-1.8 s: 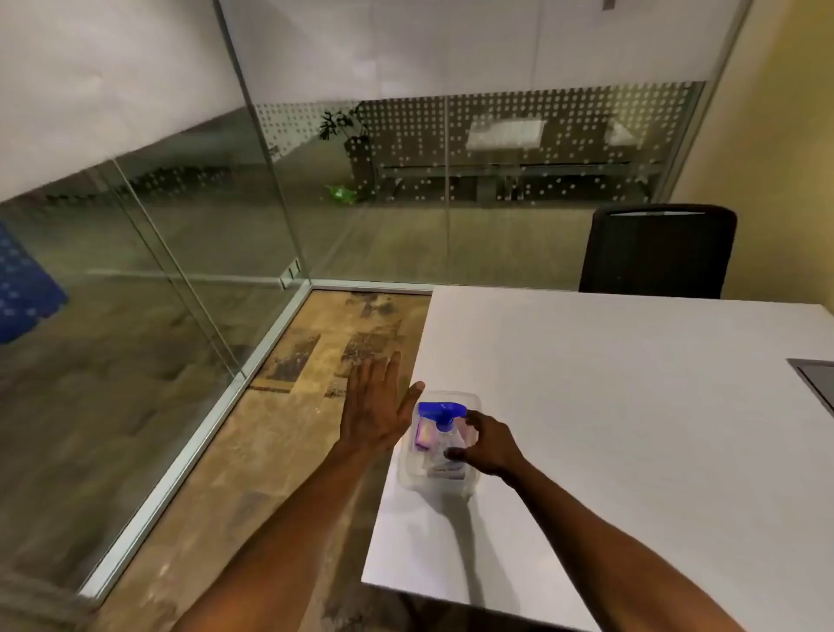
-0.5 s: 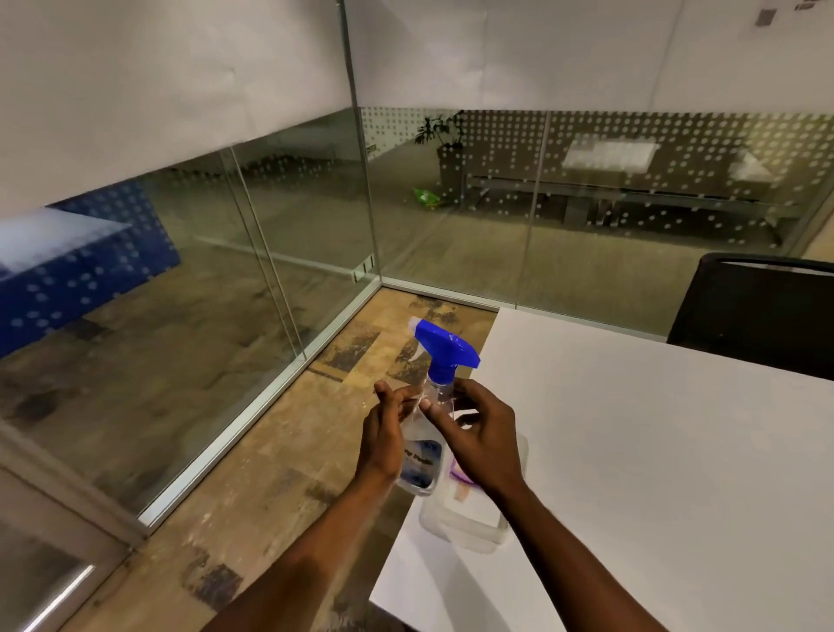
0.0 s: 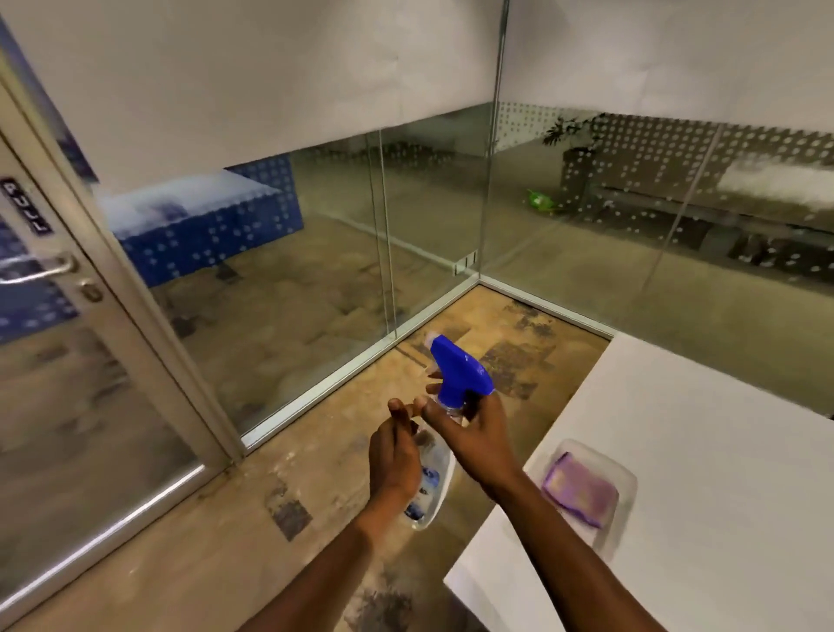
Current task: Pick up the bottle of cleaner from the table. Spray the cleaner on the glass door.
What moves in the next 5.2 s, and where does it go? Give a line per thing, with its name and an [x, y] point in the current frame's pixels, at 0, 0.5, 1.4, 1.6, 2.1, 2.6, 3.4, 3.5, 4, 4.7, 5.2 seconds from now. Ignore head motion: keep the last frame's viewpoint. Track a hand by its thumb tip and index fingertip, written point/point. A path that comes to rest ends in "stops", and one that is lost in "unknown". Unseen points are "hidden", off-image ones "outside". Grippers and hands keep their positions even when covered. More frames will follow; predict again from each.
clear spray bottle with blue trigger head: [440, 440] [194, 479] outside outside outside outside outside outside outside outside outside
left hand: [399, 402]/[426, 416] [179, 453]/[222, 453] outside outside outside outside outside outside outside outside outside
right hand: [420, 397]/[435, 366] [148, 414]/[173, 439] outside outside outside outside outside outside outside outside outside

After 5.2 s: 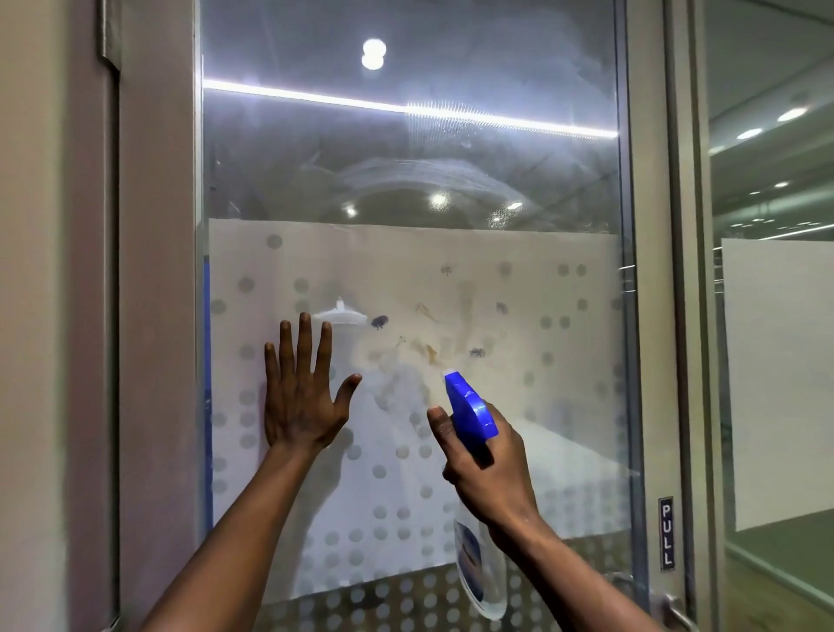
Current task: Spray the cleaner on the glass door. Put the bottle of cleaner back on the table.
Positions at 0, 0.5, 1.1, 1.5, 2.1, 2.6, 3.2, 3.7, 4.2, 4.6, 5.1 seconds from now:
clear spray bottle with blue trigger head: [478, 508] [507, 533] outside outside outside outside hidden hidden hidden hidden hidden
left hand: [354, 372]/[320, 322] [353, 372]/[319, 323] [355, 371]/[322, 322] [354, 369]/[320, 322] [513, 591]/[482, 522] outside unknown
right hand: [430, 407]/[454, 433] [483, 420]/[493, 450] [478, 512]/[492, 535] [499, 534]/[503, 540] [562, 588]/[573, 575] outside unknown

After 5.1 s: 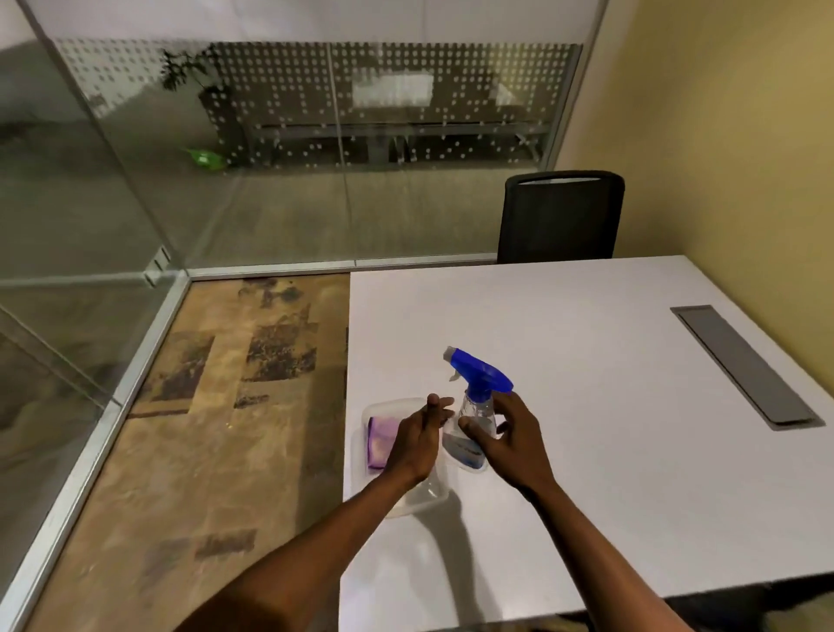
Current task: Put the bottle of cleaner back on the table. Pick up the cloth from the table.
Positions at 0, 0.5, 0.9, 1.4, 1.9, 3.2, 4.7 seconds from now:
clear spray bottle with blue trigger head: [474, 417] [476, 434] stops
purple patterned cloth: [386, 442] [386, 442] [386, 442] [386, 442] [388, 439] [387, 438] outside
left hand: [434, 398]/[456, 401] [443, 404]/[447, 411] [437, 401]/[445, 405] [366, 414]/[385, 419] [365, 409]/[375, 413] [362, 411]/[364, 399] outside
right hand: [464, 423]/[471, 399] [469, 440]/[481, 418] [462, 443]/[479, 423] [441, 484]/[450, 473] [392, 445]/[399, 412] [378, 439]/[378, 425] outside

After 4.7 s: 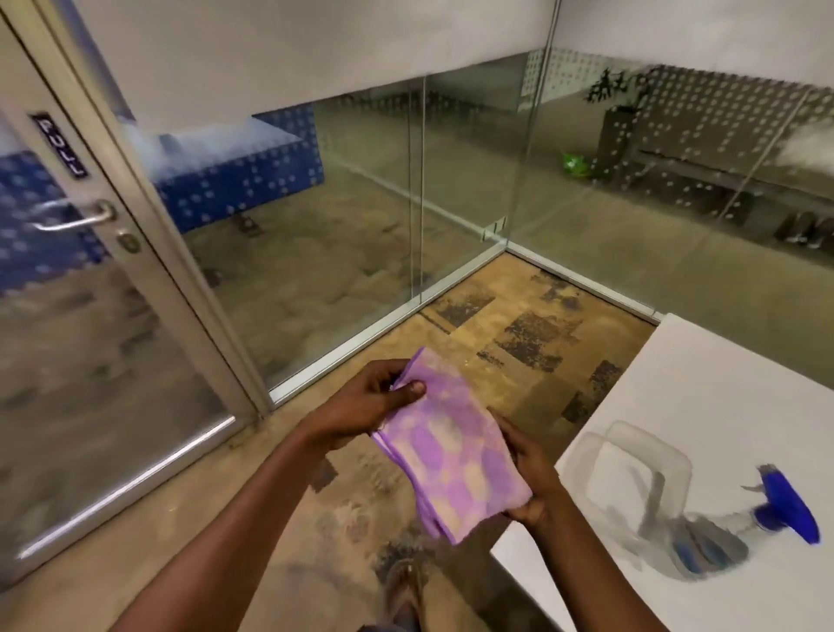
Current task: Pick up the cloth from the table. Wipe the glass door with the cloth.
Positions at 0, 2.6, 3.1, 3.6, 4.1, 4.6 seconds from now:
purple patterned cloth: [451, 447] outside outside outside outside outside
left hand: [425, 385]/[439, 386] outside outside outside outside outside
right hand: [468, 418]/[451, 421] outside outside outside outside outside

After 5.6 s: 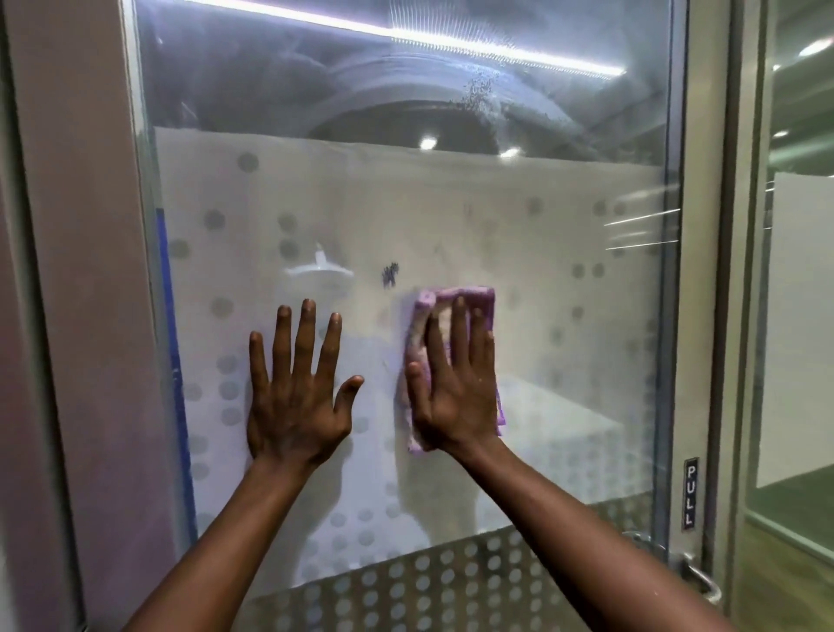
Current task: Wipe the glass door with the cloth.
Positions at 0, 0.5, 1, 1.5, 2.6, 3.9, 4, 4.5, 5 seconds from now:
purple patterned cloth: [452, 365] [442, 280] [433, 304] [425, 314] [399, 355] [399, 391] [400, 392] [406, 140] [433, 167]
left hand: [353, 371]/[327, 313] [353, 369]/[321, 313] [354, 373]/[320, 315] [351, 372]/[319, 314] [367, 380]/[311, 313] [348, 371]/[307, 313] [348, 375]/[304, 314] [348, 369]/[283, 311] [353, 370]/[294, 314]
right hand: [417, 358]/[437, 308] [416, 284]/[419, 230] [416, 326]/[387, 287] [399, 334]/[388, 281] [381, 382]/[346, 352] [371, 416]/[352, 368] [376, 421]/[348, 384] [375, 129]/[378, 64] [399, 150]/[417, 96]

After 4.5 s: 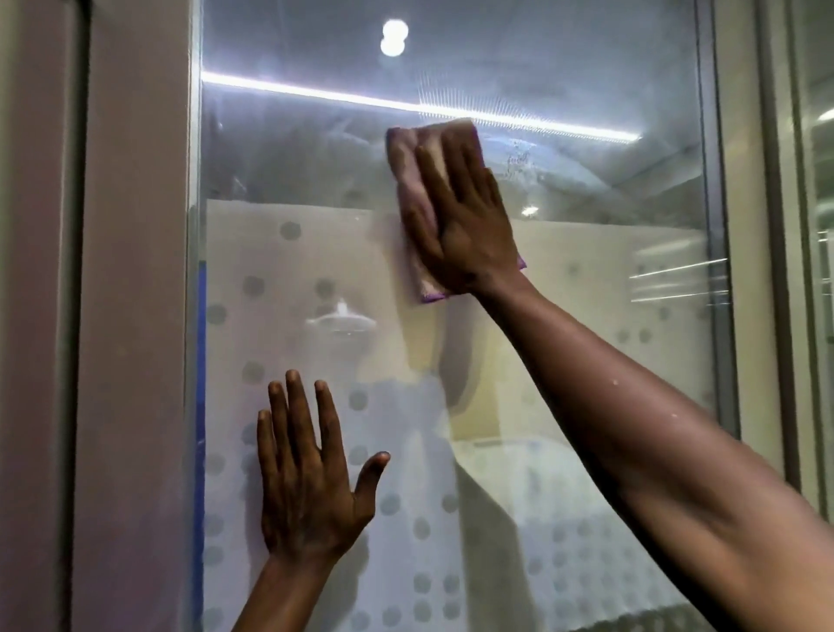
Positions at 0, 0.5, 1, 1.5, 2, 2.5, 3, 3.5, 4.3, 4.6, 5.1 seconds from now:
purple patterned cloth: [446, 208] [472, 234] [501, 178] [528, 185] [343, 265] [515, 477] [512, 558] outside outside [448, 456] [394, 570]
left hand: [381, 443]/[315, 379] [385, 444]/[326, 381] [368, 354]/[325, 281] [369, 347]/[320, 273] [357, 349]/[299, 272] [366, 356]/[330, 281] [389, 368]/[357, 289] [380, 367]/[357, 290] [378, 361]/[349, 286] [365, 351]/[327, 282] [376, 359]/[346, 286]
right hand: [416, 199]/[421, 140] [438, 218]/[457, 168] [473, 161]/[489, 104] [510, 152]/[550, 108] [323, 293]/[306, 239] [490, 485]/[489, 431] [469, 534]/[504, 482] [583, 615]/[632, 583] outside [420, 459]/[438, 402] [371, 606]/[360, 540]

